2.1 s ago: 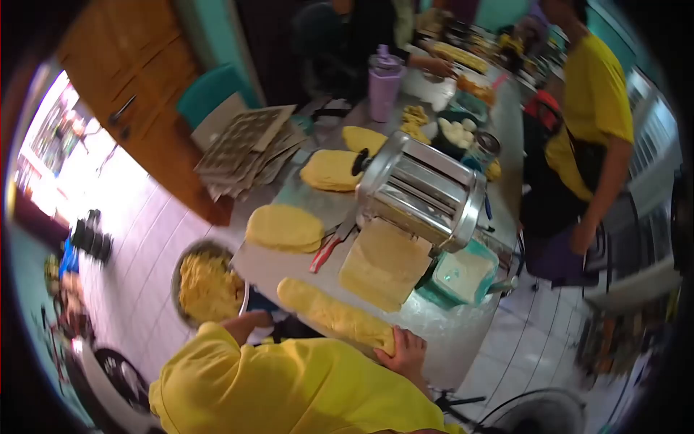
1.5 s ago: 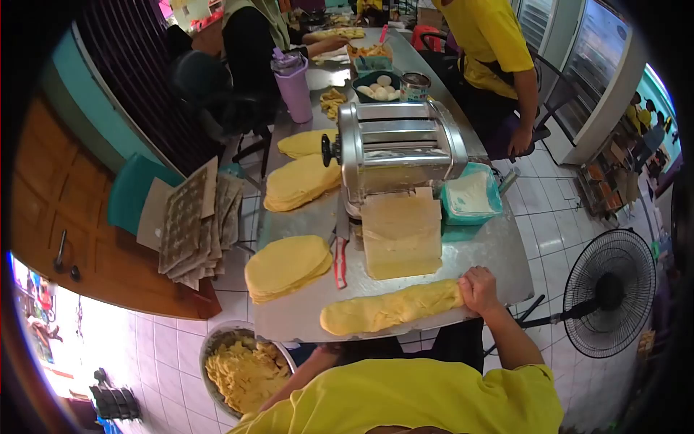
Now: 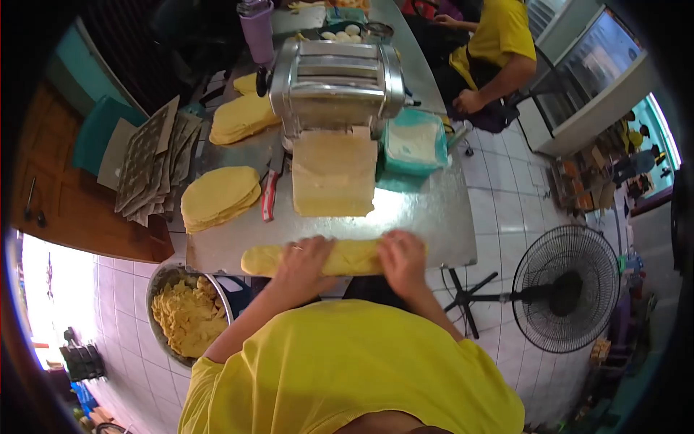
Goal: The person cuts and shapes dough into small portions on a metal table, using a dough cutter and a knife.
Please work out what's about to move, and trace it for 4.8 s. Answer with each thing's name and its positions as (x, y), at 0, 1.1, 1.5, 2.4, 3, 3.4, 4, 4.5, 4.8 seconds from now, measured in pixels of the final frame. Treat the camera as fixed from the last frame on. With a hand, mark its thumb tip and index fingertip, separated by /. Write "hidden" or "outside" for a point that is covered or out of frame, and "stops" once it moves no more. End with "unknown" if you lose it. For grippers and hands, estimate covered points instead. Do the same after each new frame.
long yellow dough log: (334, 258) (340, 261) (332, 242) (335, 245) (333, 246) (329, 247) (334, 247) stops
left hand: (336, 279)/(331, 242) (326, 276)/(324, 244) (327, 259)/(303, 243) (368, 254)/(358, 231) (367, 251)/(352, 234) (361, 257)/(352, 234) stops
right hand: (377, 251)/(383, 239) (382, 269)/(391, 247) (379, 216)/(394, 223) (404, 211)/(412, 221) stops

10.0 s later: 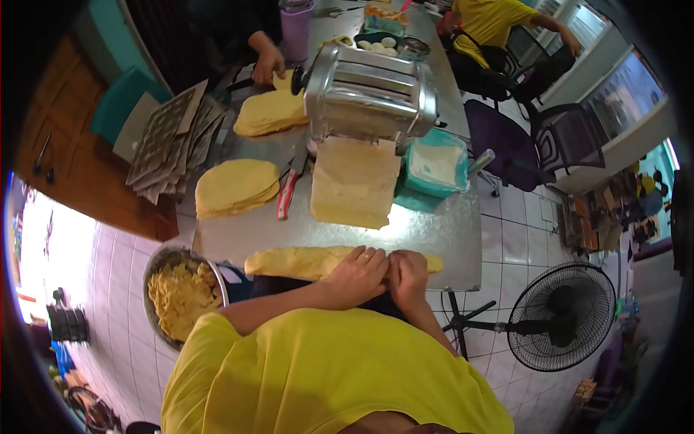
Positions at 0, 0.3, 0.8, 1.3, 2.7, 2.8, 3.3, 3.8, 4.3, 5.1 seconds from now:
long yellow dough log: (344, 263) (351, 251) (348, 254) (348, 260) (352, 244) (351, 244) (345, 262) (343, 248) (341, 256) (341, 238)
left hand: (386, 290)/(385, 263) (387, 262)/(371, 241) (367, 269)/(363, 236) (344, 265)/(350, 237) (356, 245)/(342, 234) (356, 246)/(344, 230) (307, 273)/(297, 237) (295, 253)/(270, 236) (287, 264)/(262, 249) (341, 254)/(322, 233)
right hand: (390, 260)/(394, 257) (383, 231)/(391, 239) (389, 244)/(391, 232) (350, 254)/(356, 235) (358, 220)/(365, 230) (360, 221)/(367, 231) (405, 274)/(419, 257) (412, 237)/(420, 244) (420, 248)/(431, 257) (386, 222)/(393, 232)

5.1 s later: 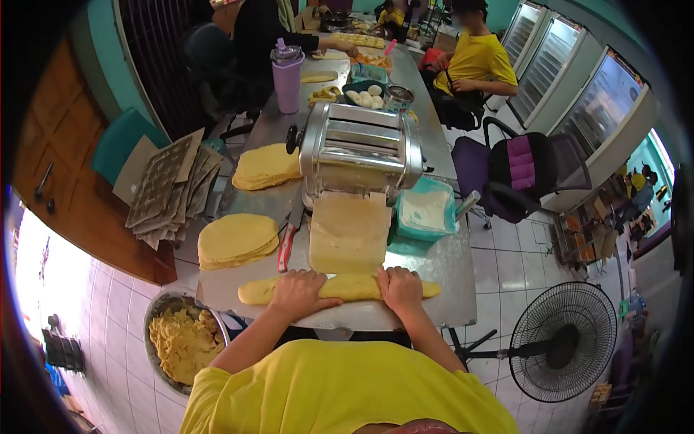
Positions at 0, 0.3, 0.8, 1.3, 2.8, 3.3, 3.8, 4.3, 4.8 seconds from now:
long yellow dough log: (339, 288) (342, 303) (343, 287) (344, 306) (345, 303) (347, 295) (347, 296) (351, 304) (359, 307)
left hand: (340, 302)/(321, 283) (328, 320)/(325, 296) (325, 295)/(313, 262) (334, 322)/(325, 292) (372, 321)/(368, 294) (379, 304)/(361, 289) (375, 314)/(369, 265) (375, 324)/(375, 296) (411, 320)/(409, 303)
right hand: (380, 270)/(388, 279) (384, 304)/(390, 291) (383, 278)/(397, 257) (406, 302)/(413, 299) (387, 300)/(393, 294) (384, 280)/(391, 286) (392, 288)/(401, 270) (409, 310)/(417, 296) (423, 293)/(431, 291)

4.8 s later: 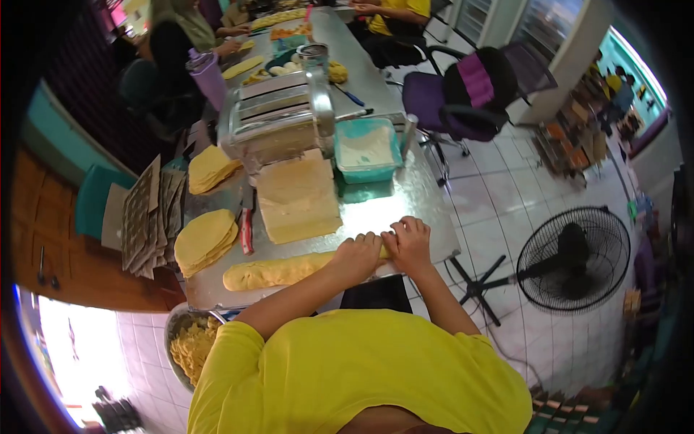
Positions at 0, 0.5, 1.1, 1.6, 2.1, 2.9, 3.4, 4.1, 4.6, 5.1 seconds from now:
left hand: (382, 266)/(374, 248) (386, 257)/(374, 241) (398, 260)/(389, 242) (389, 255)/(381, 243) (385, 259)/(378, 241) (381, 256)/(373, 245) (383, 254)/(374, 243) (357, 253)/(344, 238) (260, 237)/(246, 221) (190, 171)/(182, 186)
right hand: (385, 235)/(393, 231) (383, 227)/(391, 232) (413, 228)/(414, 222) (393, 222)/(395, 234) (390, 223)/(394, 233) (383, 230)/(388, 233) (381, 227)/(387, 232) (363, 226)/(374, 232) stops

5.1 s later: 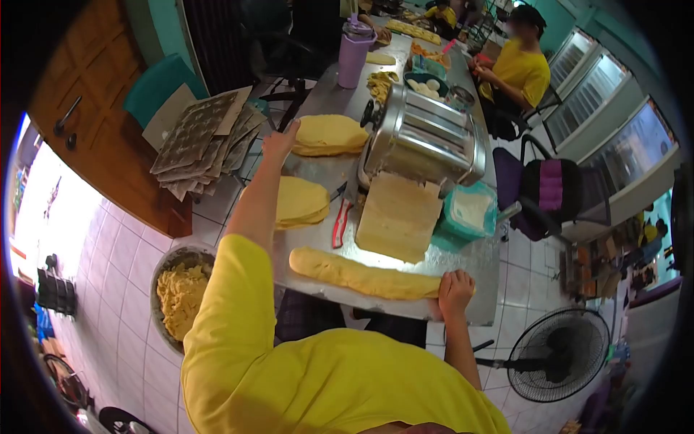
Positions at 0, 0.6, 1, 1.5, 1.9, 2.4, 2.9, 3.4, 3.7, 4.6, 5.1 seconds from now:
stack of oval dough sheets: (327, 135) (327, 134) (331, 130) (364, 63) (352, 100) stops
stack of oval dough sheets: (295, 202) (295, 202) (295, 202) (295, 202) (295, 202) (286, 203) (288, 204) (292, 205) (293, 174) (337, 129) (337, 129)
left hand: (298, 125)/(274, 134) (315, 125)/(297, 134) (320, 123)/(310, 118) (359, 46)/(347, 43) (333, 87)/(315, 69) (251, 206)/(241, 212) (258, 200)/(245, 196) (257, 199)/(239, 197) (260, 145)/(237, 141) (321, 231)/(314, 205) (355, 279)/(342, 250)

